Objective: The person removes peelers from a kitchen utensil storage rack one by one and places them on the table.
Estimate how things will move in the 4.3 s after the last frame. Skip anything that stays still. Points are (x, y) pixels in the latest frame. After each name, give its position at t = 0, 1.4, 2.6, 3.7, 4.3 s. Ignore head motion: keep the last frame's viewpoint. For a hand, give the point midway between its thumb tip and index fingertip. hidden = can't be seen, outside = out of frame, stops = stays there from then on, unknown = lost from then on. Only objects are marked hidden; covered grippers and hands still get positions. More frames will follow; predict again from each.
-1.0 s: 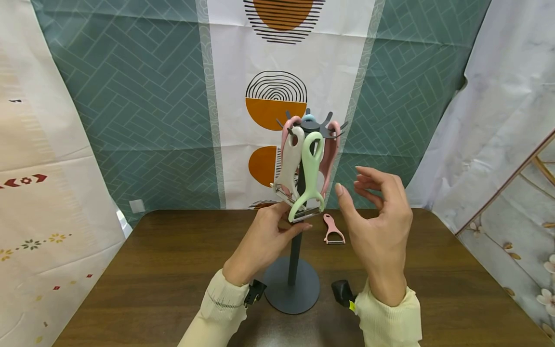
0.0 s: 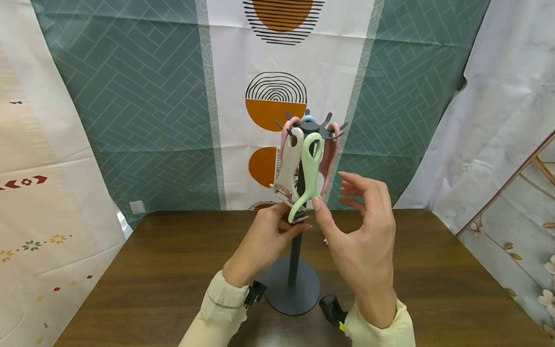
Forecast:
light green peeler: (310, 179) (310, 179) (313, 177) (322, 172) (331, 169)
right hand: (327, 188) (301, 201) (304, 204) (312, 199) (322, 195)

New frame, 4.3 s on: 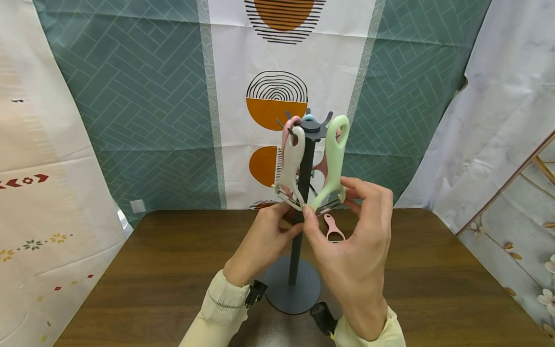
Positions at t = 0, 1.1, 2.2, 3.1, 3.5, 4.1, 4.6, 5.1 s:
light green peeler: (333, 168) (351, 162) (355, 162) (355, 163) (355, 164) (353, 166) stops
right hand: (323, 194) (339, 188) (346, 184) stops

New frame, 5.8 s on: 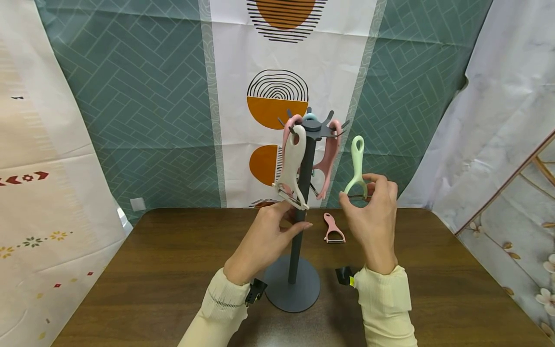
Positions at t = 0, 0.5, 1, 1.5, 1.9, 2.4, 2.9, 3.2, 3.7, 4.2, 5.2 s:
light green peeler: (357, 172) (357, 173) (357, 174) (357, 177) (356, 178) (356, 181) (356, 183) (356, 185) (356, 187) stops
right hand: (352, 186) (352, 188) (352, 190) (353, 190) (352, 192) (353, 194) (354, 197) (354, 199) (354, 200) (354, 202) (355, 205)

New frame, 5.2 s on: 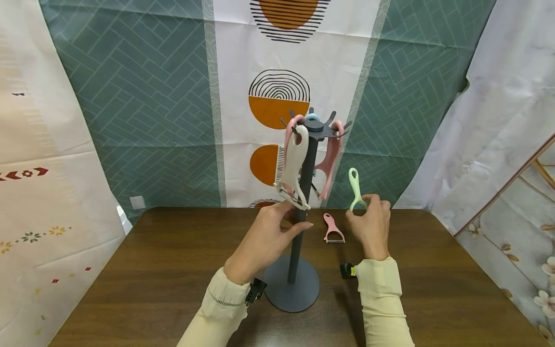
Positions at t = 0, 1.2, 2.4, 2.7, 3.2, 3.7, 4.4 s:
light green peeler: (356, 192) (355, 196) (354, 199) (354, 200) (354, 201) stops
right hand: (355, 205) (354, 209) (353, 212) (353, 213) (353, 214) stops

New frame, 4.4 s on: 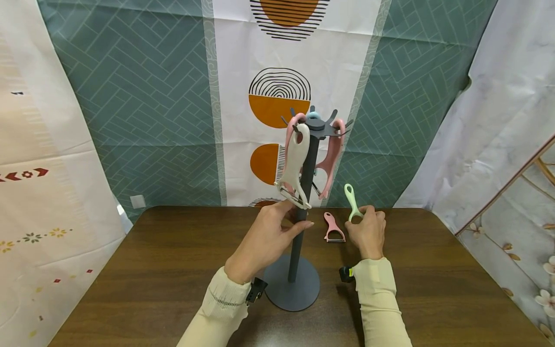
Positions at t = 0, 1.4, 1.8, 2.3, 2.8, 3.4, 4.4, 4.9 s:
light green peeler: (353, 203) (352, 207) (352, 209) (351, 209) (351, 211) (350, 212) stops
right hand: (353, 217) (352, 220) (352, 222) (352, 222) (351, 224) (350, 225) stops

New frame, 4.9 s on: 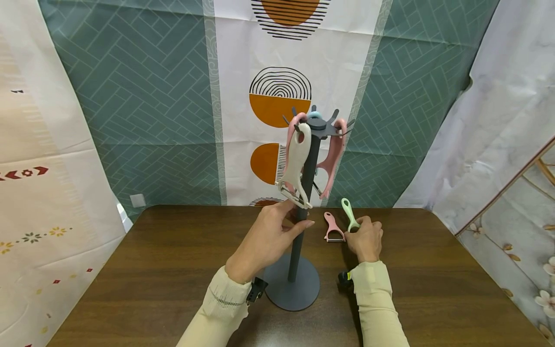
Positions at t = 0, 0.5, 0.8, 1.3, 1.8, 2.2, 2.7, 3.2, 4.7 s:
light green peeler: (350, 216) (353, 217) (354, 219) (354, 221) (353, 223) (352, 226) stops
right hand: (351, 228) (353, 229) (353, 230) (354, 232) (354, 233) (353, 233) (354, 234) (353, 234) (354, 202)

